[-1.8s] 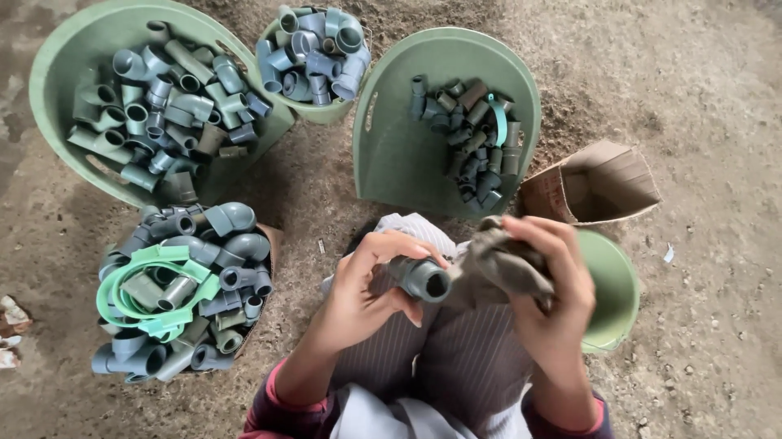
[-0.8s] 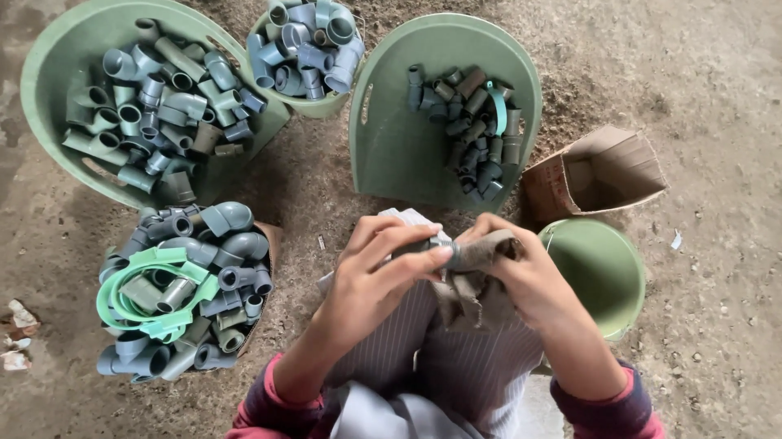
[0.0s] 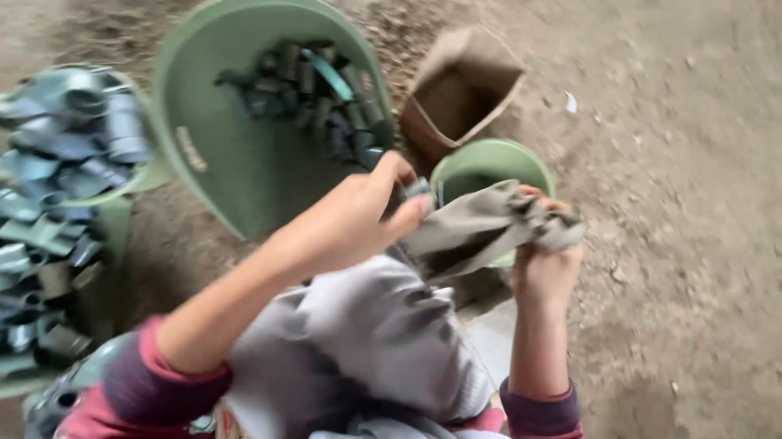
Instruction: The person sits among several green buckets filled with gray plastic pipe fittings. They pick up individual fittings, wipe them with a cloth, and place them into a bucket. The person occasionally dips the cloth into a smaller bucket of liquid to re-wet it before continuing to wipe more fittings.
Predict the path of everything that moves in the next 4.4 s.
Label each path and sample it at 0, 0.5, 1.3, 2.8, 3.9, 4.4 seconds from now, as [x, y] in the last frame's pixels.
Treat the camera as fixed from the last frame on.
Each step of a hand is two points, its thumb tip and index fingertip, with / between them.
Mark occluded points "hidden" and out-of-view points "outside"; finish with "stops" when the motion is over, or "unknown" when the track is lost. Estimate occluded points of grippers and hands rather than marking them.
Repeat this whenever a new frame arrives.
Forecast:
gray-brown cloth: [483, 228] [492, 207] [483, 189] [481, 189] hidden [450, 211]
small green bucket with wire handle: [491, 193] [506, 190] [505, 191] [493, 179] [503, 171] [511, 163]
gray threaded pipe fitting: [414, 193] [441, 171] [441, 174] [466, 196] [489, 154] [490, 135]
left hand: [423, 207]/[408, 187] [461, 177]/[434, 169] [461, 184]/[443, 170] [480, 211]/[462, 201] [502, 164]/[511, 144] [504, 143]/[512, 122]
right hand: [512, 213]/[514, 214] [484, 227]/[497, 208] [493, 203]/[489, 188] [471, 196]/[471, 187] [469, 173]/[470, 176] [435, 203]/[441, 207]

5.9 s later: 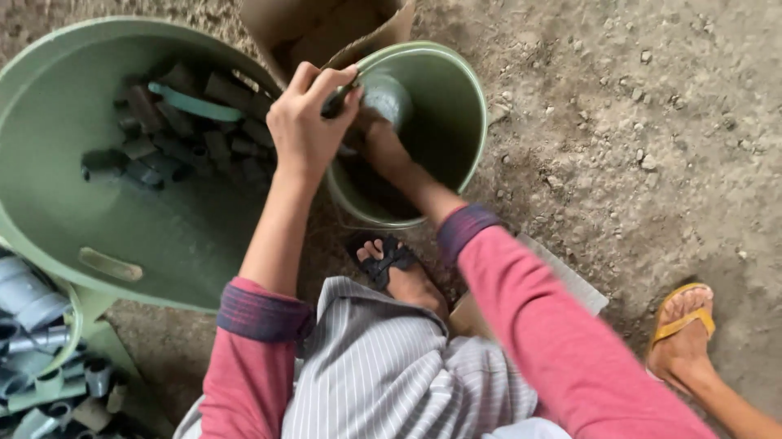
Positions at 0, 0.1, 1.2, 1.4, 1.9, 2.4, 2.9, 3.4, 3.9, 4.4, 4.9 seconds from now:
gray-brown cloth: [354, 134] [361, 150] [378, 161] [342, 159] [418, 104] [386, 87] [350, 189] [516, 185] [358, 263] [263, 204] [132, 340]
small green bucket with wire handle: [407, 134] [403, 134] [389, 159] [388, 154] [400, 158] [391, 161] [393, 157] [403, 161] stops
gray threaded pipe fitting: [334, 104] [329, 98] [294, 145] [295, 146] [308, 133] [337, 139] [367, 145] [396, 151] [388, 170] [380, 189] hidden
left hand: [354, 82]/[352, 74] [349, 83]/[348, 75] [316, 128]/[305, 124] [311, 129]/[301, 125] [306, 138]/[313, 134] [296, 127]/[302, 135] [301, 137]/[300, 139] [400, 177]/[380, 126] [189, 138]/[174, 139] [235, 196]/[235, 180] [60, 381]/[63, 345]
right hand: [344, 136]/[340, 118] [360, 155]/[350, 155] [370, 153]/[368, 146] [332, 170]/[331, 156] [409, 139]/[406, 140] [387, 130]/[385, 123] [340, 184]/[335, 168] [538, 188]/[536, 157] [361, 254]/[347, 211] [263, 209]/[250, 171] [167, 341]/[83, 307]

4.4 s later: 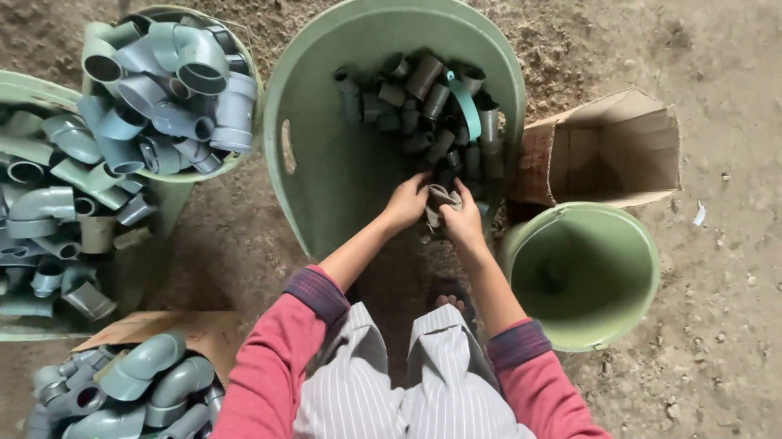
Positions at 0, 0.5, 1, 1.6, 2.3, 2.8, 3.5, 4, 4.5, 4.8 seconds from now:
gray-brown cloth: [440, 207] [471, 269] outside outside outside outside outside outside outside outside
blue-gray pipe fitting: hidden [390, 244] [365, 411] outside outside outside outside outside outside outside
left hand: [427, 184]/[432, 172] [392, 250]/[400, 222] outside outside outside outside outside outside outside outside
right hand: [440, 211]/[453, 178] [490, 291]/[497, 227] outside outside outside outside outside outside outside outside

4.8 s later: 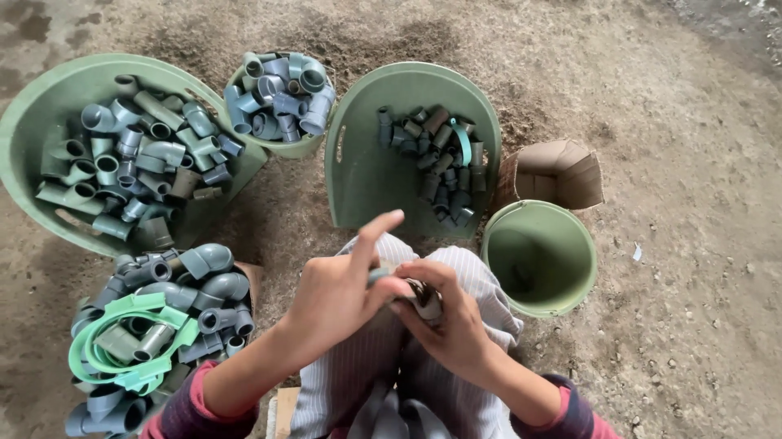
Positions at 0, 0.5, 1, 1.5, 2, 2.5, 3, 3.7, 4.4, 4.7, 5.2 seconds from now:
gray-brown cloth: [423, 299] [413, 316] [450, 260] [425, 289] [451, 298] [440, 296] [442, 267] [440, 266] [443, 288] [441, 297] [431, 279]
blue-gray pipe fitting: [380, 277] [393, 292] [381, 246] [375, 248] [393, 271] [381, 271] [364, 264] [392, 270] [389, 279] [375, 280] [389, 283]
left hand: [405, 292]/[391, 214] [396, 273]/[392, 221] [373, 272]/[393, 215] [337, 233]/[369, 221] [374, 271]/[378, 250] [370, 276]/[363, 249] [425, 276]/[371, 239] [361, 275]/[374, 246] [365, 280]/[381, 257] [349, 286]/[359, 255] [368, 265]/[391, 263]
right hand: [400, 305]/[409, 269] [411, 314]/[418, 267] [477, 266]/[491, 215] [422, 292]/[424, 277] [438, 308]/[456, 299] [429, 304]/[439, 299] [441, 280]/[455, 274] [423, 306]/[422, 297] [433, 311]/[421, 297] [465, 284]/[451, 281] [421, 315]/[400, 296]

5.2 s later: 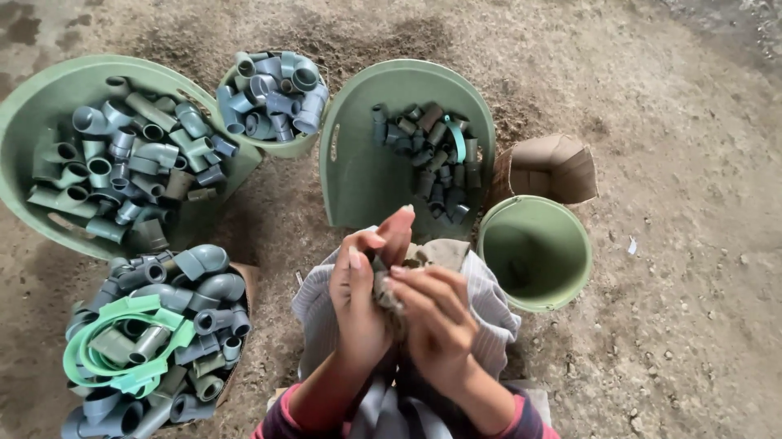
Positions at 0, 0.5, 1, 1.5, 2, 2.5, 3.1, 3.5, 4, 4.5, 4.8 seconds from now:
gray-brown cloth: [422, 268] [425, 253] [430, 255] [423, 255] [419, 261] [417, 255] [421, 253] [411, 256] [425, 254] [475, 277] [558, 270]
blue-gray pipe fitting: [380, 273] [376, 275] [370, 279] [375, 291] [365, 273] [374, 271] [364, 279] [354, 251] [371, 273] [470, 237] [596, 227]
left hand: [358, 255]/[381, 254] [335, 254]/[389, 226] [314, 275]/[390, 256] [339, 250]/[401, 224] [369, 262]/[371, 216] [347, 255]/[369, 228] [337, 244]/[364, 211] [325, 232]/[333, 197] [337, 258]/[341, 205] [486, 244]/[502, 194] [549, 257]/[537, 261]
right hand: [412, 303]/[391, 285] [392, 299]/[379, 266] [398, 281]/[395, 273] [401, 281]/[392, 275] [406, 311]/[384, 310] [403, 288]/[391, 280] [394, 269]/[385, 268] [388, 299]/[368, 300] [397, 266]/[387, 262] [470, 246]/[473, 221] [601, 240]/[587, 240]

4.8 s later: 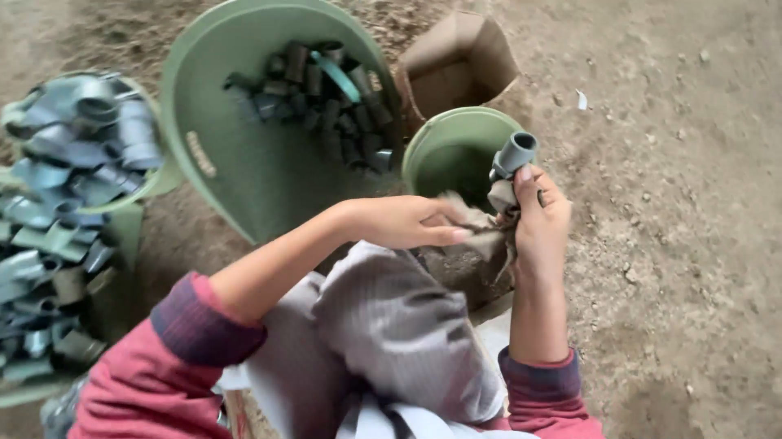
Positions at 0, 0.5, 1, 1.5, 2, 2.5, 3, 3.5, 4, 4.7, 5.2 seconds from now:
gray-brown cloth: [486, 232] [475, 216] [362, 194] [343, 171] [294, 192] [234, 308] [198, 329] [186, 425] [198, 404] [257, 387] [272, 393]
blue-gray pipe fitting: [514, 155] [445, 164] hidden hidden hidden hidden hidden hidden hidden hidden hidden
wide gray pipe coupling: hidden hidden hidden [311, 161] [244, 188] [211, 334] [107, 433] [147, 392] [155, 421] outside outside
left hand: [464, 237]/[461, 227] [426, 203]/[413, 211] [320, 157]/[318, 159] [312, 153]/[308, 158] [212, 181]/[194, 124] [149, 345]/[157, 279] outside/[41, 396] [93, 398]/[106, 352] outside/[98, 367] outside/[138, 361] outside/[119, 366]
right hand: [524, 171]/[509, 175] [481, 172]/[474, 179] [346, 163]/[349, 148] [341, 160]/[332, 140] [288, 200]/[280, 140] [244, 301]/[197, 293] [246, 351]/[209, 360] outside [232, 380]/[176, 393] [262, 418]/[237, 400] [281, 414]/[253, 384]

